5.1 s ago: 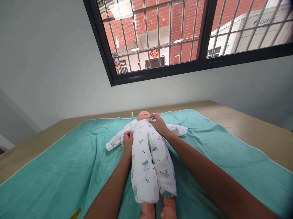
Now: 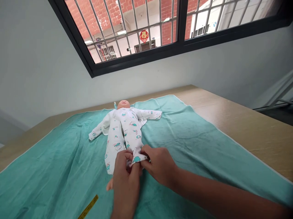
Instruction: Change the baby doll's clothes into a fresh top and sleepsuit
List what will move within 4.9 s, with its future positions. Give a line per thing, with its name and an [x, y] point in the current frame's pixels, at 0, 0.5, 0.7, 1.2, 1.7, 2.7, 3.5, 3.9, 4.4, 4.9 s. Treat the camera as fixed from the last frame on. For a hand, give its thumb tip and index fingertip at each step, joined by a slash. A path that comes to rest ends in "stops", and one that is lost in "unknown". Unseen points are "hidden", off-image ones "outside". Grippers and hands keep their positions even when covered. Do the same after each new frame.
right hand: [143, 158]/[142, 158] [146, 162]/[144, 164] [146, 161]/[142, 161] [139, 161]/[139, 161] [139, 163]/[140, 166] [140, 168]/[137, 164] [134, 169]/[132, 173] [129, 192]/[137, 178] [135, 176]/[138, 172] [141, 177]/[141, 169]

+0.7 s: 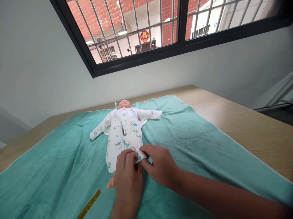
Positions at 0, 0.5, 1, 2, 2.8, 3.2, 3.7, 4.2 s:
left hand: [136, 160]/[138, 159] [135, 159]/[133, 157] [132, 159]/[133, 167] [136, 163]/[140, 164] [119, 168]/[121, 163] [123, 178]/[126, 168] [124, 176]/[127, 168] [122, 181]/[132, 168]
right hand: [146, 160]/[143, 160] [139, 160]/[139, 160] [140, 161]/[141, 164] [140, 166]/[138, 163] [135, 168]/[133, 171] [130, 189]/[137, 176] [135, 175]/[138, 171] [141, 175]/[142, 168]

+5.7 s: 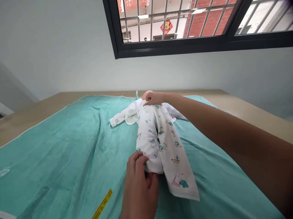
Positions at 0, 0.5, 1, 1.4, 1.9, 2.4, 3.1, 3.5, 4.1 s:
white printed baby pants: [158, 139] [157, 138] [159, 139] [160, 139] [160, 136] [161, 137] [170, 138] [183, 155] [182, 150]
left hand: [150, 171]/[150, 159] [150, 166]/[151, 158] [147, 161]/[150, 159] [153, 157]/[149, 159] [155, 169]/[157, 162] [159, 169]/[165, 162] [161, 162]/[156, 161] unknown
right hand: [143, 106]/[150, 103] [143, 102]/[145, 101] [156, 102]/[157, 104] [161, 106]/[163, 108] [164, 104]/[164, 105] [165, 106]/[164, 107] [163, 106]/[162, 106] [165, 168]/[171, 159] [175, 160]/[174, 160]

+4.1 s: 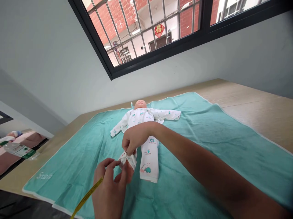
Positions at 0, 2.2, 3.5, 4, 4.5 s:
white printed baby pants: [146, 148] [140, 132] [142, 145] [144, 140] [147, 141]
left hand: [126, 165]/[122, 164] [125, 169]/[123, 168] [116, 155]/[115, 153] [130, 120]/[132, 116] [124, 126]/[121, 126]
right hand: [131, 155]/[134, 156] [128, 177]/[130, 178] [142, 113]/[141, 116] [151, 112]/[147, 112] [155, 115]/[159, 120]

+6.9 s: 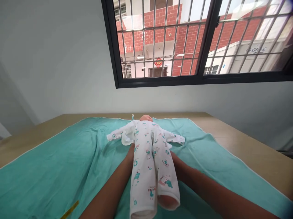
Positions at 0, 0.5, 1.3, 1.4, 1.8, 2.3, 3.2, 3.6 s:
white printed baby pants: [152, 159] [163, 162] [156, 159] [156, 159] [160, 162] [160, 164] [158, 161] [159, 174]
white printed baby top: [144, 124] [144, 124] [144, 124] [144, 124] [144, 124] [152, 128] [149, 127] [148, 128]
right hand: [157, 149]/[152, 151] [176, 149]/[169, 152] [160, 143]/[155, 141] [163, 141]/[158, 142] [163, 142]/[165, 142] [167, 141]/[172, 146] [167, 132]/[163, 131] [151, 141]/[145, 134]

